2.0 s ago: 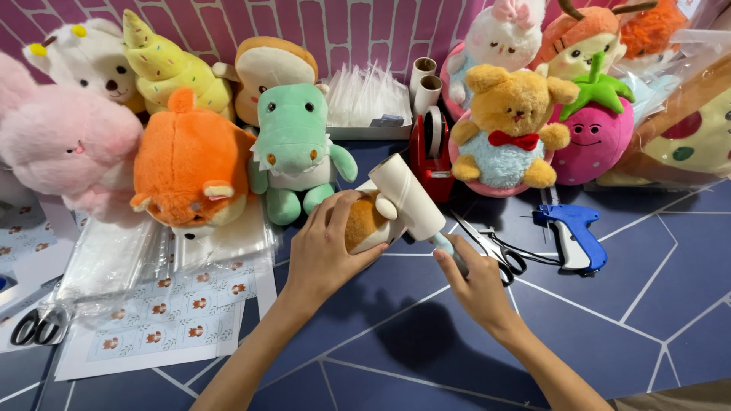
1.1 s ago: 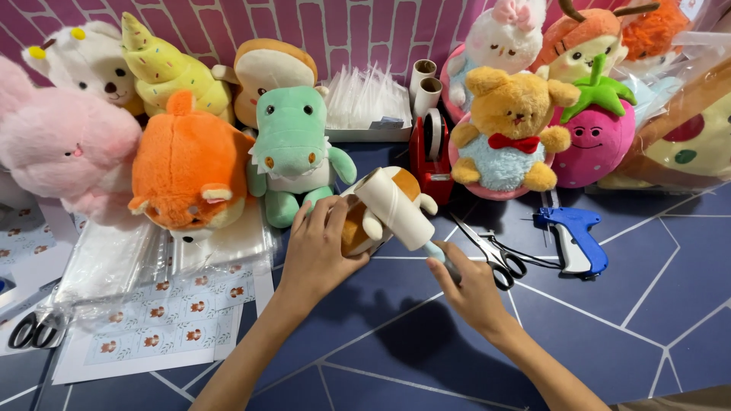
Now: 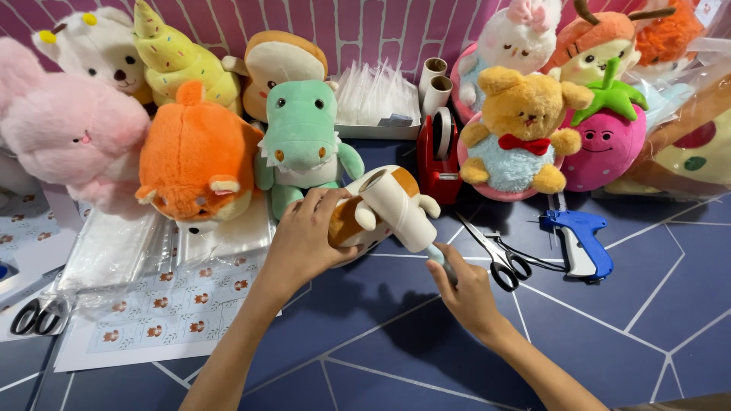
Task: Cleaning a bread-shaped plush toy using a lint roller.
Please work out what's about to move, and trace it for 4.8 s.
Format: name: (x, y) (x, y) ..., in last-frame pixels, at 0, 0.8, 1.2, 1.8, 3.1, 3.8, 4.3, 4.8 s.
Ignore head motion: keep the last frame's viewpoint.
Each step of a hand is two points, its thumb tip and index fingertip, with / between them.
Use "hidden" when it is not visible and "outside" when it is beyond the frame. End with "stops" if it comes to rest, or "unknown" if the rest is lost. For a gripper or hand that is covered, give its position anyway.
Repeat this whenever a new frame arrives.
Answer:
bread-slice plush toy: (372, 210) (376, 209) (374, 210) (371, 211) (368, 217) (364, 220) (356, 219) (355, 219)
lint roller with light blue handle: (404, 217) (436, 190) (410, 214) (397, 225) (418, 207) (428, 200) (426, 203) (427, 213)
left hand: (356, 254)/(349, 195) (359, 254)/(353, 196) (359, 253)/(353, 197) (361, 255)/(351, 198) (351, 257)/(353, 200) (336, 252)/(337, 199) (334, 250)/(332, 195) (339, 252)/(327, 195)
right hand: (432, 260)/(431, 251) (447, 236)/(441, 236) (434, 260)/(435, 249) (425, 273)/(425, 261) (438, 253)/(433, 251) (442, 249)/(433, 259) (440, 250)/(430, 259) (439, 254)/(430, 264)

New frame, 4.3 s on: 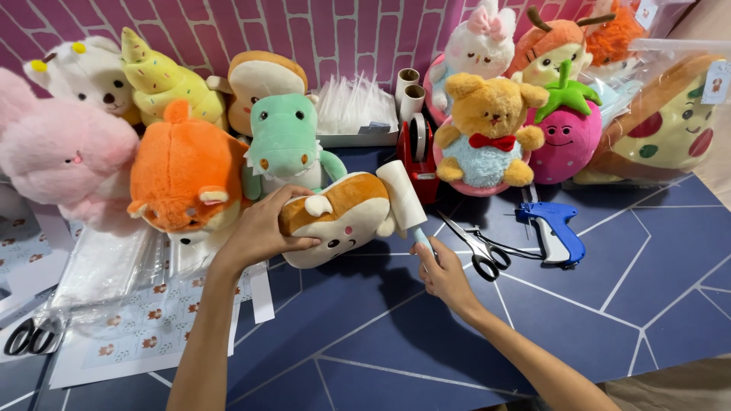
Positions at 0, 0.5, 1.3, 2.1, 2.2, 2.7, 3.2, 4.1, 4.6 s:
bread-slice plush toy: (337, 219) (336, 219) (340, 219) (338, 224) (341, 224) (367, 210) stops
lint roller with light blue handle: (404, 202) (406, 211) (408, 235) (412, 225) (416, 222) (441, 207) (429, 207) (423, 214) (423, 216)
left hand: (318, 249)/(313, 198) (323, 251)/(309, 198) (323, 247)/(311, 198) (312, 260)/(305, 210) (317, 252)/(312, 207) (344, 245)/(330, 203) (336, 248)/(339, 197) (325, 249)/(341, 201) (339, 248)/(340, 200)
right hand: (421, 245)/(412, 255) (420, 249)/(413, 260) (423, 265)/(411, 275) (426, 267)/(415, 277) (429, 265)/(417, 274) (452, 252)/(439, 258) (440, 256)/(430, 262) (437, 262)/(428, 264) (436, 262)/(425, 267)

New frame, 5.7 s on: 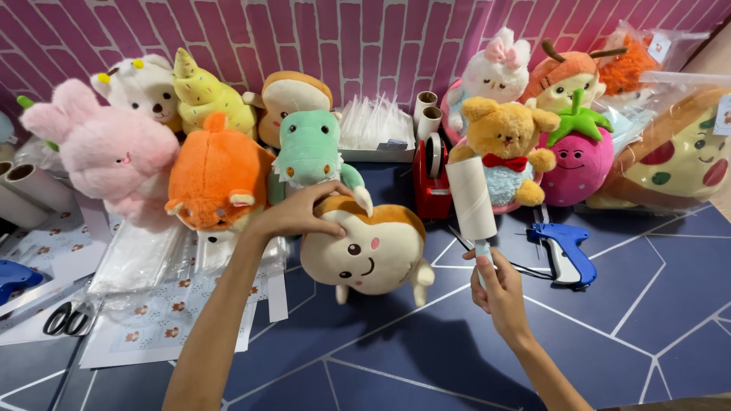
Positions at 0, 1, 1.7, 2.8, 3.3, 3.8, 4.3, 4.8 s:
bread-slice plush toy: (364, 244) (396, 244) (386, 240) (381, 234) stops
lint roller with light blue handle: (473, 207) (463, 221) (431, 229) (425, 247) (432, 227) (429, 230) (422, 240) (402, 263)
left hand: (346, 234)/(357, 205) (402, 247)/(379, 211) (392, 286)/(405, 280) (383, 277)/(396, 271) (390, 297)/(396, 282) (388, 295)/(394, 287) (386, 287)/(393, 282) (384, 291)/(381, 292)
right hand: (480, 256)/(464, 259) (489, 258)/(481, 253) (461, 259)/(461, 258) (456, 270)/(453, 262) (465, 256)/(464, 250) (464, 263)/(463, 251) (457, 270)/(454, 258) (447, 276)/(446, 268)

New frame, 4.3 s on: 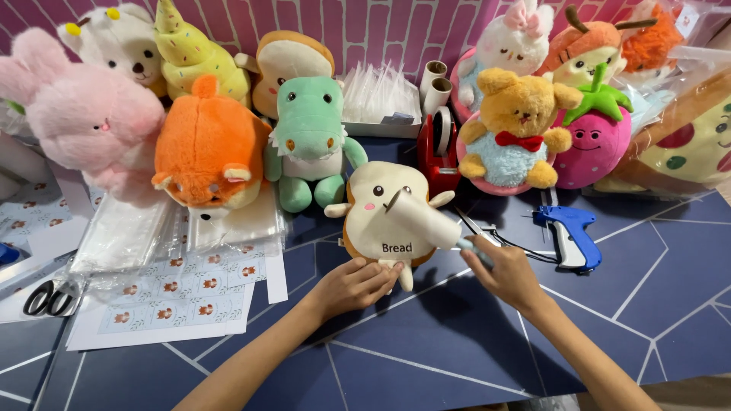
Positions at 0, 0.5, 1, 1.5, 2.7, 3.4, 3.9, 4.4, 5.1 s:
bread-slice plush toy: (387, 216) (391, 215) (391, 215) (392, 215) (393, 216) (392, 235) stops
lint roller with light blue handle: (429, 223) (409, 247) (403, 227) (401, 197) (391, 219) (415, 179) (419, 183) (421, 192) (422, 193)
left hand: (393, 273)/(400, 267) (390, 276)/(386, 277) (393, 274)/(392, 269) (392, 273)/(397, 265) (393, 280)/(396, 276) (394, 279)/(403, 259) (391, 278)/(407, 258) (384, 278)/(401, 252) (382, 223)/(376, 210)
right hand: (465, 256)/(462, 243) (455, 262)/(454, 254) (446, 244)/(445, 233) (445, 218)/(446, 210) (436, 233)/(436, 226) (448, 206)/(452, 205) (453, 213)/(456, 219) (455, 224)/(458, 233) (457, 223)/(462, 231)

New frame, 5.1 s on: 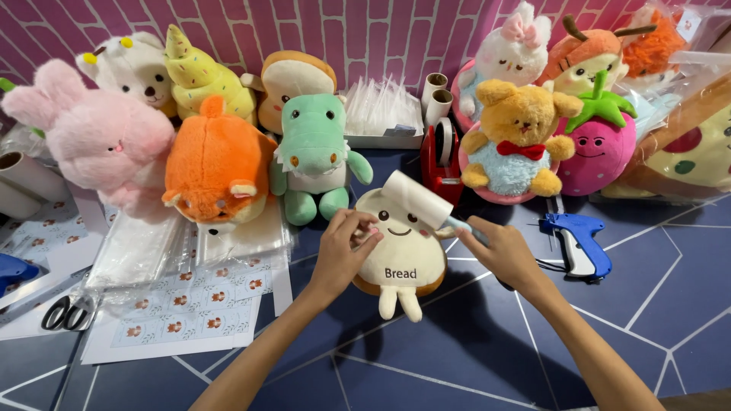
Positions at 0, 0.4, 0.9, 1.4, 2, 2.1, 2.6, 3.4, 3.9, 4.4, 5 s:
bread-slice plush toy: (399, 243) (399, 245) (391, 219) (391, 207) (395, 205) (392, 201) (395, 201) (396, 209) (401, 204) stops
lint roller with light blue handle: (424, 203) (427, 206) (434, 202) (444, 188) (450, 190) (424, 217) (421, 224) (446, 196) (425, 220) (420, 222) (411, 235)
left hand: (384, 235)/(378, 222) (390, 216)/(352, 215) (386, 214)/(346, 169) (391, 231)/(360, 178) (401, 232)/(366, 200) (398, 231)/(361, 199) (398, 230)/(366, 203) (400, 234)/(373, 204) (399, 232)/(375, 201) (401, 232)/(375, 201) (407, 230)/(378, 196)
right hand: (459, 232)/(465, 240) (462, 234)/(470, 245) (465, 235)/(466, 233) (469, 229)/(468, 235) (475, 233)/(469, 243) (455, 251)/(454, 254) (456, 260)/(456, 258) (475, 239)/(478, 240) (459, 259)/(458, 248) (455, 256)/(455, 252) (450, 269)/(448, 264)

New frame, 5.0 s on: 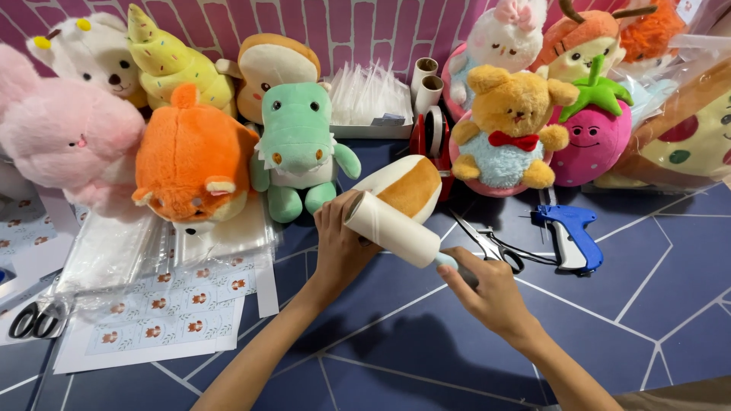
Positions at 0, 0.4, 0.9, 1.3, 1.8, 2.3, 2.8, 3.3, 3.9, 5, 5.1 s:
bread-slice plush toy: (394, 198) (393, 209) (395, 206) (394, 202) (390, 205) (395, 216) (377, 207) (378, 202) stops
lint roller with light blue handle: (400, 233) (435, 196) (457, 172) (420, 213) (427, 204) (447, 183) (429, 198) (432, 192) (441, 183) (422, 206) (428, 197)
left hand: (396, 227)/(365, 193) (395, 234)/(371, 195) (395, 236)/(374, 199) (391, 231)/(366, 199) (387, 232)/(368, 198) (400, 240)/(389, 208) (384, 226)/(370, 197) (381, 225)/(367, 194) (381, 223)/(362, 195) (375, 222)/(348, 186) (373, 223)/(348, 183)
right hand: (441, 268)/(439, 262) (467, 239)/(464, 238) (485, 212)/(479, 218) (456, 249)/(454, 244) (462, 243)/(459, 247) (480, 227)/(477, 235) (462, 239)/(463, 245) (461, 233)/(462, 237) (468, 224)/(462, 233) (450, 242)/(447, 245) (458, 234)/(456, 241)

